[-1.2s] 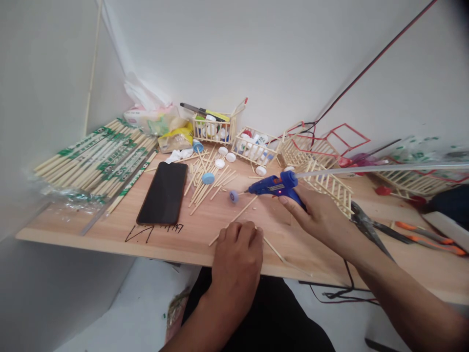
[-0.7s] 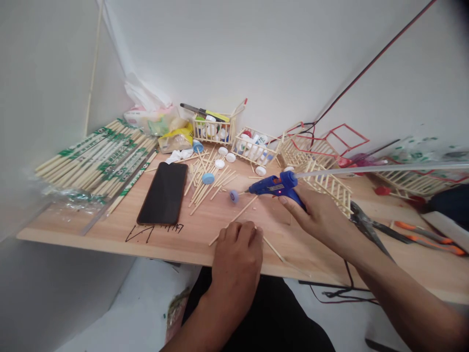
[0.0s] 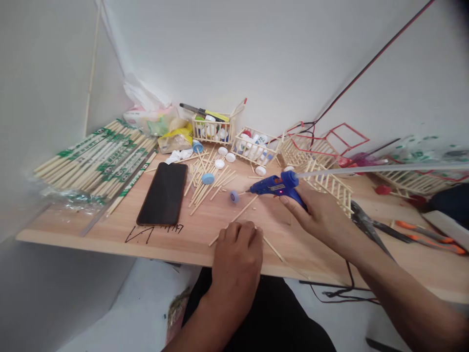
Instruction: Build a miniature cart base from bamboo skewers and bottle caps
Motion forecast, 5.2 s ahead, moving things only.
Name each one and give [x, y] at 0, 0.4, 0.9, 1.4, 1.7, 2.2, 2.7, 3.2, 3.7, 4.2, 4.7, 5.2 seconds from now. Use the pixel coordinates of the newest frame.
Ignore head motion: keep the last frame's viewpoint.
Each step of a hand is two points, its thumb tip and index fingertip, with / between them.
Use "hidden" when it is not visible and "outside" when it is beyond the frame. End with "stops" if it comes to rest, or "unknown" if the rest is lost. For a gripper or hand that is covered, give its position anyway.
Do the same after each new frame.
blue hot glue gun: [281, 186] [283, 186] [282, 186] [282, 186] [279, 183] [278, 183] [280, 184] [281, 183] [281, 184] [280, 185] [289, 181] [324, 175]
right hand: [282, 197]/[286, 201] [284, 198]/[288, 202] [283, 199]/[287, 203] [283, 198]/[290, 204] [280, 193]/[289, 202] [280, 193]/[287, 200] [282, 195]/[288, 201] [283, 194]/[290, 200] [282, 195]/[290, 201] [281, 197]/[290, 203] [289, 193]/[299, 205] [333, 174]/[314, 190]

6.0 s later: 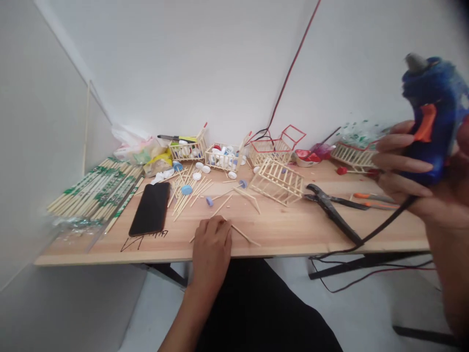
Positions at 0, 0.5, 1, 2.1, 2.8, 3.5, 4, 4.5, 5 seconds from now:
blue hot glue gun: [341, 181] [388, 191] hidden [376, 193] stops
bent bamboo skewer piece: [245, 236] [241, 231] [240, 231] [242, 229] [244, 222] [233, 197] [229, 199] stops
left hand: [227, 231]/[232, 223] [231, 229]/[232, 221] [231, 229]/[232, 221] [225, 230]/[230, 215] [229, 216]/[236, 208] [212, 197]/[211, 186] [213, 202]/[212, 197] stops

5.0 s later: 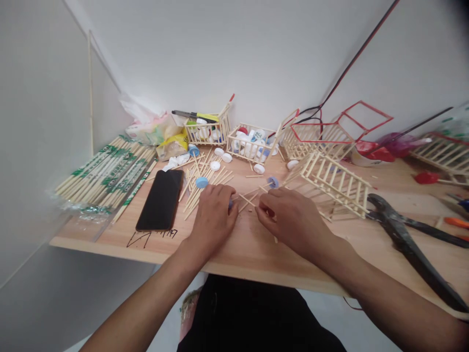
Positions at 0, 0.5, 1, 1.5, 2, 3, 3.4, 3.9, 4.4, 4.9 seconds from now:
left hand: [237, 203]/[237, 199] [237, 204]/[238, 197] [239, 203]/[246, 195] [239, 203]/[247, 201] [241, 204]/[248, 201] [243, 204]/[249, 202] [236, 204]/[241, 189] [239, 207]/[242, 201] stops

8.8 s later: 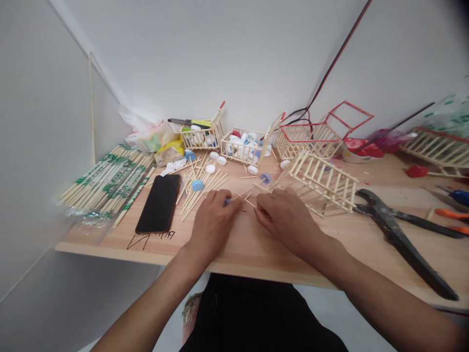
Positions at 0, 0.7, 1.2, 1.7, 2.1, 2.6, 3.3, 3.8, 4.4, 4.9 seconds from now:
bent bamboo skewer piece: [255, 207] [255, 207] [256, 207] [257, 208] [259, 209] [263, 211] stops
right hand: [259, 205]/[264, 214] [259, 206]/[264, 215] [259, 206]/[263, 214] [253, 209]/[263, 212] [255, 219]/[264, 215] [268, 218]/[275, 221] [270, 217]/[275, 225] [270, 219]/[274, 225] [268, 216]/[270, 227] [268, 217]/[269, 225]

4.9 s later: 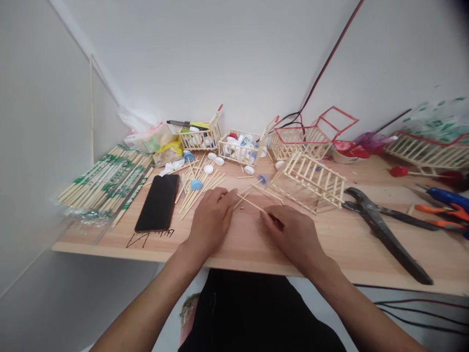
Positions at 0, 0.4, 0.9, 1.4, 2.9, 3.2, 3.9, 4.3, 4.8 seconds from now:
left hand: [231, 206]/[238, 193] [231, 204]/[236, 190] [230, 205]/[235, 194] [234, 209]/[240, 195] [235, 210]/[243, 203] stops
right hand: [264, 213]/[265, 222] [265, 214]/[266, 224] [267, 217]/[271, 229] [266, 218]/[272, 230] stops

